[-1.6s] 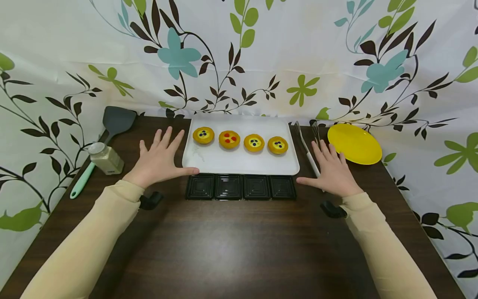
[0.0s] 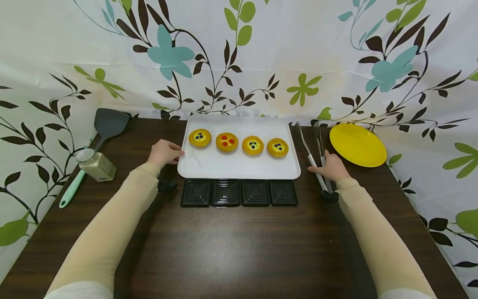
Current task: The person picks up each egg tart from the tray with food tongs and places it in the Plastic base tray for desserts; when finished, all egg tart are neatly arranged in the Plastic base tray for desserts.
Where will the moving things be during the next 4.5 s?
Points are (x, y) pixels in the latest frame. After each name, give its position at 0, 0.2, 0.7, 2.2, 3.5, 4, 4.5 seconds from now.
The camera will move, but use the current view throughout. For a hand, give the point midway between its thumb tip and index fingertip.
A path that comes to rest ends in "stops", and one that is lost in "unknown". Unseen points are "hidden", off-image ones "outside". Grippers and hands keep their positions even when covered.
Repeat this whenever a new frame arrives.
metal food tongs: (317, 158) (317, 158) (316, 155) (326, 165) (305, 164) (305, 165) (314, 171)
right hand: (319, 160) (319, 159) (317, 157) (330, 168) (308, 166) (307, 165) (318, 174)

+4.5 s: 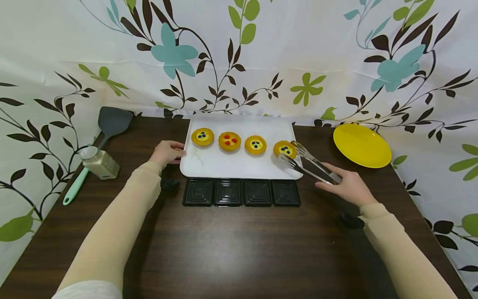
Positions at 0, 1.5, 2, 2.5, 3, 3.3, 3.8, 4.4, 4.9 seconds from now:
metal food tongs: (317, 171) (329, 209) (331, 210) (328, 192) (305, 168) (295, 159) (289, 156) stops
blueberry egg tart: (285, 150) (286, 187) stops
right hand: (321, 175) (329, 212) (331, 212) (326, 194) (305, 169) (296, 161) (289, 156) (287, 158) (290, 160)

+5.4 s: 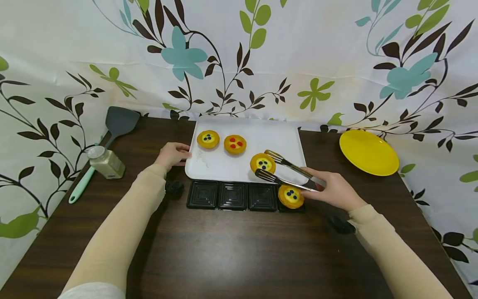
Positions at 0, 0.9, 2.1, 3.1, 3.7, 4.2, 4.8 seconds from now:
metal food tongs: (302, 179) (306, 203) (308, 204) (294, 172) (277, 153) (271, 152) (274, 154)
blueberry egg tart: (262, 164) (262, 190) stops
right hand: (302, 182) (303, 205) (305, 206) (293, 174) (276, 156) (268, 153) (271, 156)

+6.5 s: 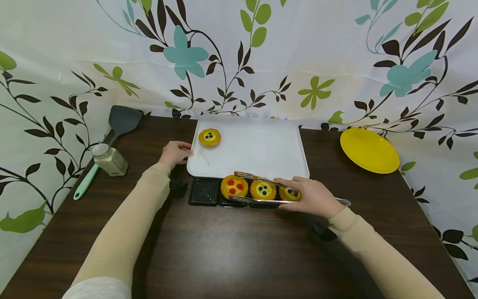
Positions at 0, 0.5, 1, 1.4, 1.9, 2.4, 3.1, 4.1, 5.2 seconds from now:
metal food tongs: (280, 193) (280, 192) (280, 192) (280, 187) (266, 163) (252, 141) (245, 142) (253, 154) (256, 184)
blueberry egg tart: (210, 138) (210, 138) (210, 138) (210, 138) (210, 138) (210, 138) (209, 137) (211, 147) (209, 180)
right hand: (277, 197) (276, 196) (277, 196) (277, 190) (261, 163) (247, 142) (240, 143) (247, 155) (250, 187)

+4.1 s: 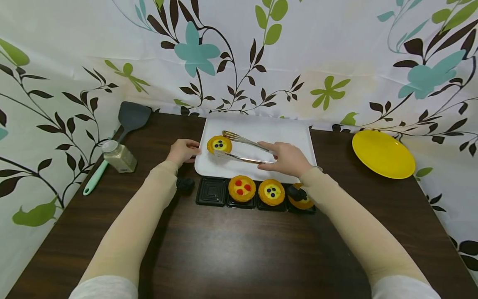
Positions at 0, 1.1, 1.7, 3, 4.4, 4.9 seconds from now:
metal food tongs: (262, 155) (266, 186) (259, 190) (261, 191) (294, 178) (311, 175)
blueberry egg tart: (220, 146) (217, 180) (211, 185) stops
right hand: (257, 156) (259, 189) (254, 193) (255, 195) (292, 183) (311, 180)

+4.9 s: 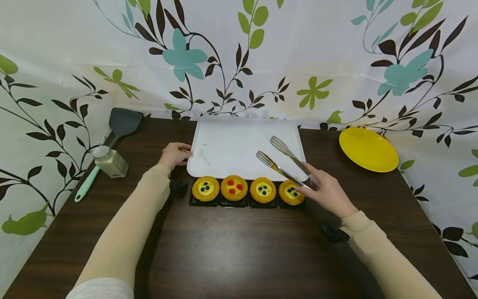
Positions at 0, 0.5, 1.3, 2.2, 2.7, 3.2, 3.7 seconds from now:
metal food tongs: (299, 172) (318, 170) (327, 162) (324, 158) stops
right hand: (299, 177) (319, 171) (330, 161) (327, 156) stops

